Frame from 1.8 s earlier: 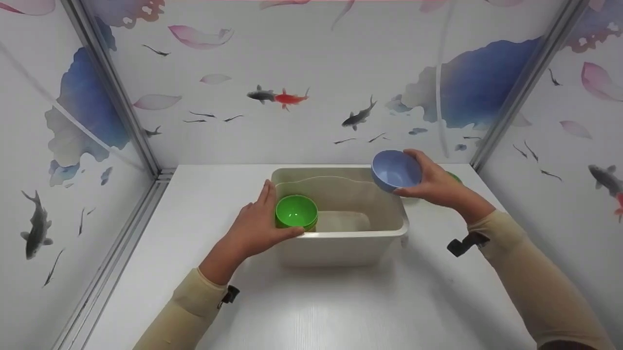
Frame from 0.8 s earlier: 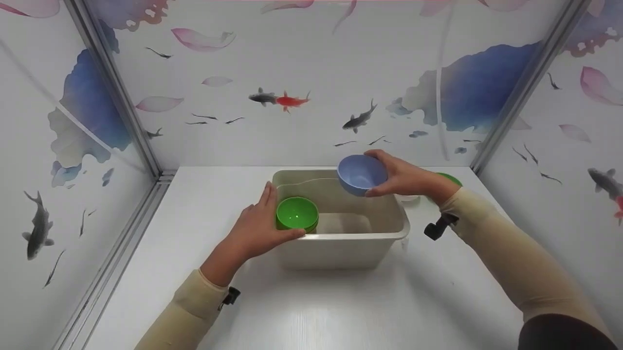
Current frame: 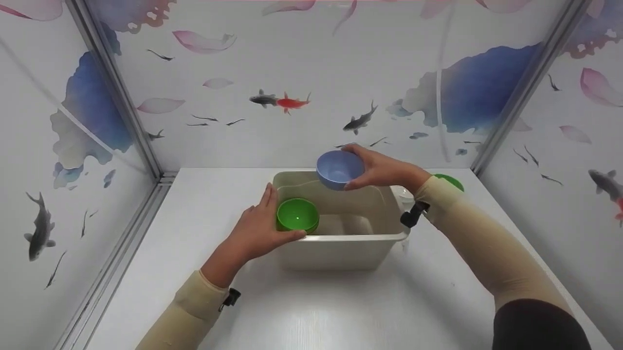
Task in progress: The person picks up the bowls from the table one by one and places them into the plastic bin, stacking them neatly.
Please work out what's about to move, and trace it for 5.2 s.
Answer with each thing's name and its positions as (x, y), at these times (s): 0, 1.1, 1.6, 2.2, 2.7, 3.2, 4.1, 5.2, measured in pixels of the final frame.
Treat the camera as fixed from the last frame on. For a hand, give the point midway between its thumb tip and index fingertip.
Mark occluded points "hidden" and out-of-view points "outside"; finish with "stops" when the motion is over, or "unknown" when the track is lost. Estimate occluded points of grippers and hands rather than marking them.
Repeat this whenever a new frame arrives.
blue bowl: (340, 169) (310, 174) (301, 187) (298, 201) (298, 207) stops
right hand: (347, 171) (318, 176) (312, 188) (304, 202) (307, 207) (305, 209) (305, 214) (318, 201)

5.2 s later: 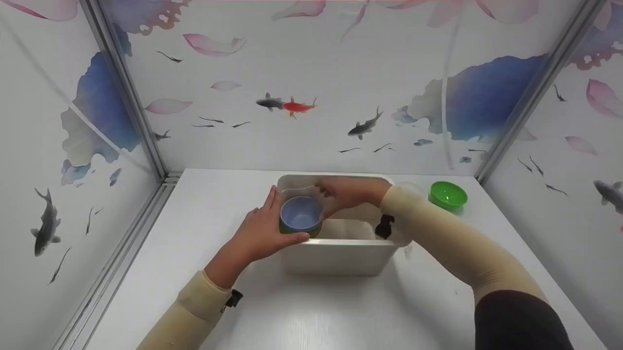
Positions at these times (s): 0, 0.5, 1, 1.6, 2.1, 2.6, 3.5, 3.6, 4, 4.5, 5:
right hand: (322, 204) (356, 179) (408, 182) (430, 207) (436, 209) (453, 201) stops

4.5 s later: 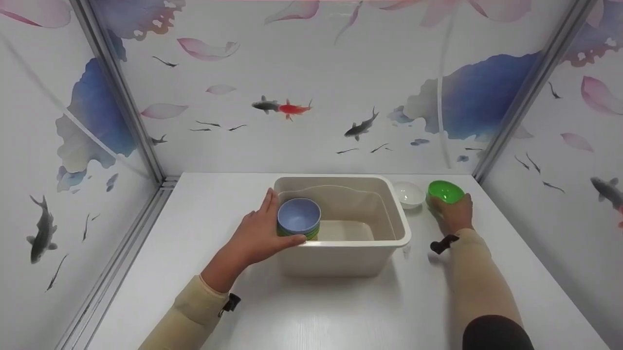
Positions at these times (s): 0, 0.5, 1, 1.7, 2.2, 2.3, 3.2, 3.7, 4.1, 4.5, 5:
green bowl: (445, 194) (445, 195) (449, 192) (449, 191) (444, 185) (443, 183) (427, 177) (419, 177) (412, 177) (404, 179) (392, 179)
right hand: (452, 196) (452, 197) (457, 194) (453, 192) (451, 186) (449, 186) (436, 179) (429, 177) (422, 178) (414, 179) (403, 180)

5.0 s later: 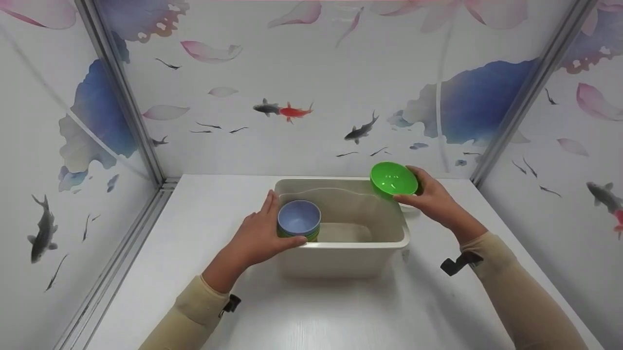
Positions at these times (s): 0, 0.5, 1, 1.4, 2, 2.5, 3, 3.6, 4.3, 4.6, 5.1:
green bowl: (393, 181) (383, 181) (374, 179) (365, 179) (352, 182) (340, 181) (326, 184) (311, 190) (303, 194) (300, 198) (300, 203)
right hand: (403, 183) (392, 184) (384, 181) (374, 181) (362, 184) (350, 183) (337, 186) (322, 191) (314, 196) (312, 201) (309, 203)

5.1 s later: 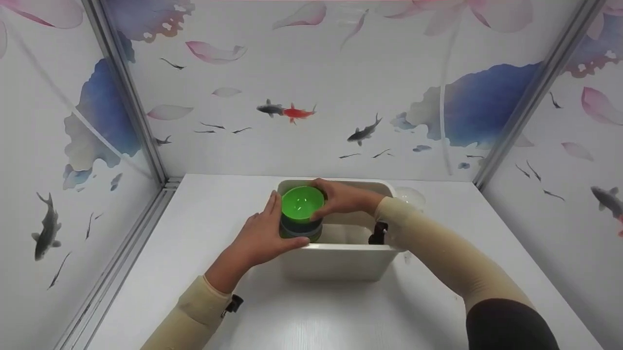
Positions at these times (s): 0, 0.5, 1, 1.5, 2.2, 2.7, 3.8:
right hand: (312, 205) (309, 210) (309, 213) (310, 216) (314, 216) (330, 190) (409, 193)

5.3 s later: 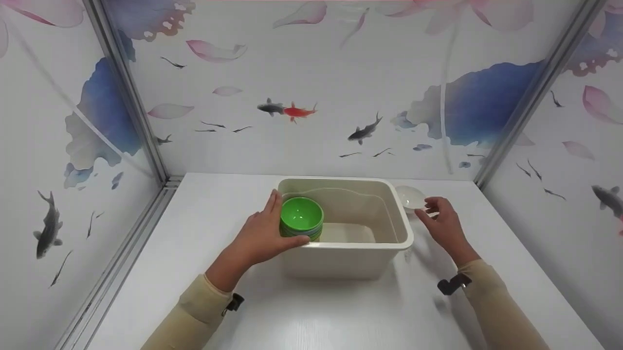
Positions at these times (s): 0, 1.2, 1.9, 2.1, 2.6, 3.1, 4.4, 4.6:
white bowl: (411, 199) (412, 199) (411, 198) (411, 199) (411, 199) (414, 198) (421, 193) (426, 191)
right hand: (424, 206) (418, 199) (417, 199) (414, 198) (412, 200) (414, 199) (427, 195) (431, 193)

